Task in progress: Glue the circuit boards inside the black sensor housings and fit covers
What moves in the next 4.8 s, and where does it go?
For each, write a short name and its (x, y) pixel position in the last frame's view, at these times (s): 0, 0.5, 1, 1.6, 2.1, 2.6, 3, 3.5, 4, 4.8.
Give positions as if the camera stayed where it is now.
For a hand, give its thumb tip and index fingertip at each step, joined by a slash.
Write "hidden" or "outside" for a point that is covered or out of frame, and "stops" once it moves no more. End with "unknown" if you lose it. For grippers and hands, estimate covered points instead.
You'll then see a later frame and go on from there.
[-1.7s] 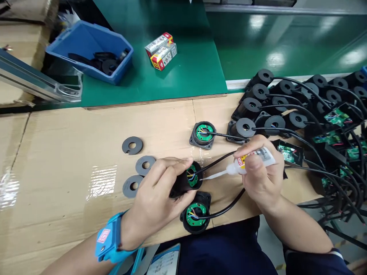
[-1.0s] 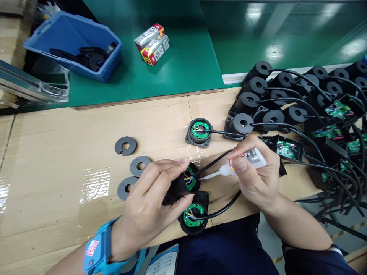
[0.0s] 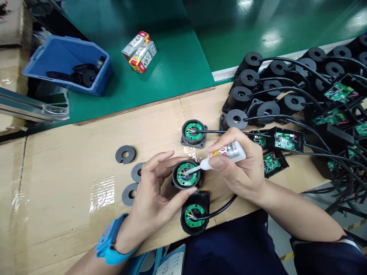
white glue bottle: (225, 156) (223, 159) (234, 147) (263, 114) (250, 123) (245, 125) (236, 141) (251, 113) (219, 102) (220, 102)
black sensor housing with cable: (194, 133) (194, 133) (194, 133) (192, 133) (185, 140) (185, 141) (183, 139) (187, 135) (192, 134) (193, 136)
left hand: (191, 186)/(173, 153) (194, 188)/(176, 154) (192, 185)/(176, 152) (201, 140)/(194, 121) (186, 144)/(193, 119) (185, 143)/(194, 119) (191, 144)/(192, 117) (196, 145)/(192, 119) stops
right hand: (205, 162)/(211, 157) (197, 170)/(208, 162) (221, 144)/(221, 149) (271, 92)/(250, 110) (240, 115)/(233, 121) (228, 121)/(230, 126) (208, 149)/(221, 133) (251, 100)/(236, 112) (196, 91)/(214, 108) (198, 91)/(213, 108)

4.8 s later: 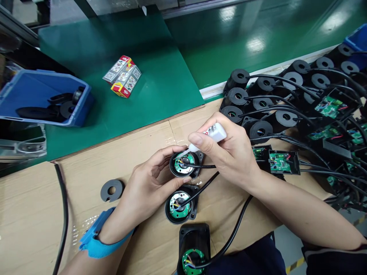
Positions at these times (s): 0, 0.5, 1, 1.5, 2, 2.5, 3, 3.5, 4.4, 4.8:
white glue bottle: (209, 137) (214, 102) (162, 86) (159, 92) stops
black notched ring cover: (117, 243) (117, 243) (119, 233) (152, 244) (186, 255) (187, 257) outside (197, 274) (197, 259) (195, 258)
left hand: (191, 179)/(183, 148) (108, 195)/(87, 147) (117, 253)/(122, 235) unknown
right hand: (181, 137)/(202, 143) (216, 89)/(209, 99) (155, 94)/(156, 83) (167, 128)/(169, 98) (216, 268)/(209, 257) (218, 264)/(208, 259) (226, 253)/(219, 259) (224, 255)/(218, 253) outside outside

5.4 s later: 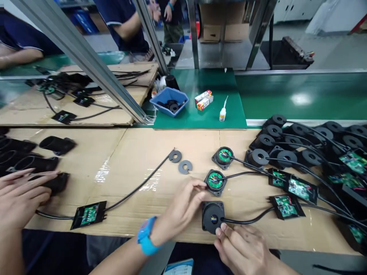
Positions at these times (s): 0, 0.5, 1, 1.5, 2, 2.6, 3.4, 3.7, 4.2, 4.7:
black sensor housing with cable: (216, 181) (216, 181) (214, 177) (212, 172) (211, 175) (213, 172) (213, 175) (212, 176) stops
black sensor housing with cable: (213, 216) (213, 212) (213, 211) (213, 211) (212, 211) (212, 212) (208, 209) stops
black notched ring cover: (185, 167) (190, 169) (208, 177) (203, 172) (203, 175) (211, 173) (210, 177) stops
black notched ring cover: (175, 156) (175, 156) (175, 156) (175, 156) (175, 156) (175, 156) (175, 156) (175, 156) (175, 156) (206, 163)
left hand: (201, 190)/(204, 184) (196, 176)/(189, 174) (215, 183)/(207, 182) (211, 183)/(204, 176) (211, 183)/(201, 176) (212, 183)/(217, 164) (210, 186)/(218, 172) (209, 191)/(218, 172) (204, 176)/(216, 173) (197, 166)/(206, 162)
right hand: (219, 236)/(217, 233) (217, 239)/(217, 231) (215, 238)/(216, 229) (212, 237)/(216, 228) (211, 238)/(216, 229) (210, 243)/(214, 230) (214, 209)/(216, 186) (210, 203)/(213, 186) (213, 202)/(212, 186) (214, 203)/(211, 186)

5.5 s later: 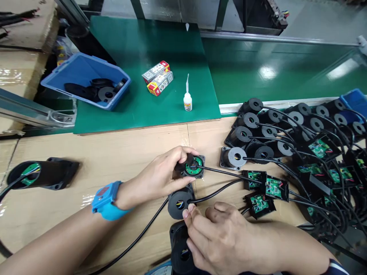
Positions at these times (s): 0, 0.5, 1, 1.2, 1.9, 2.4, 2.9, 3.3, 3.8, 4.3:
black sensor housing with cable: (193, 166) (193, 167) (196, 168) (196, 167) (195, 168) (194, 169) (192, 170) (192, 174) stops
black notched ring cover: (185, 164) (179, 153) (195, 165) (196, 165) (195, 167) (192, 173) (192, 175) (192, 176) (197, 179) (196, 178)
left hand: (195, 176)/(181, 168) (172, 164)/(175, 165) (198, 183)/(206, 160) (202, 183)/(203, 160) (195, 184)/(206, 164) (191, 173)/(204, 168) (189, 178)/(204, 167) (193, 186)/(204, 168) (190, 192)/(201, 166) (189, 194)/(201, 167)
right hand: (187, 245)/(183, 214) (192, 239)/(182, 214) (193, 235)/(183, 213) (193, 234)/(183, 212) (183, 221)/(193, 181) (196, 199)/(194, 181) (190, 206)/(195, 183) (191, 205)/(196, 183) (192, 200)/(195, 178) (189, 204)/(197, 183)

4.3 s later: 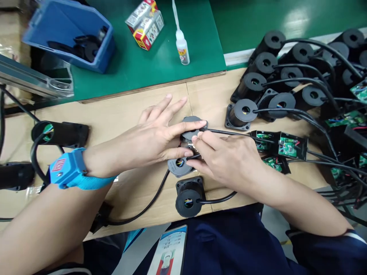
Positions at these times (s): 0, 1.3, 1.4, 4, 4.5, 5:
left hand: (190, 152)/(202, 123) (186, 159)/(199, 124) (187, 159)/(199, 124) unknown
right hand: (189, 158)/(197, 140) (186, 166)/(193, 139) (190, 161)/(192, 138) (181, 167)/(195, 142) (184, 165)/(195, 141) (198, 153)/(195, 144)

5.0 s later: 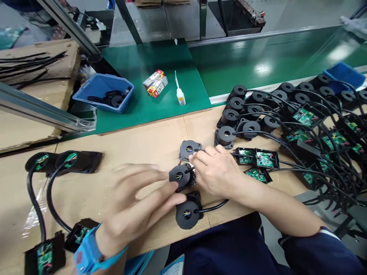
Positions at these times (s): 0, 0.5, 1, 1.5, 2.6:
black sensor housing with cable: (183, 176) (186, 174) (184, 175) (191, 171) (191, 171)
left hand: (169, 198)/(171, 189) (182, 184)/(186, 180) (180, 184)/(187, 179) (194, 179)/(191, 174) (201, 177)/(196, 172)
right hand: (194, 168)/(191, 161) (198, 167)/(191, 158) (212, 149)/(198, 142) (206, 155)/(194, 143) (197, 143)/(210, 137)

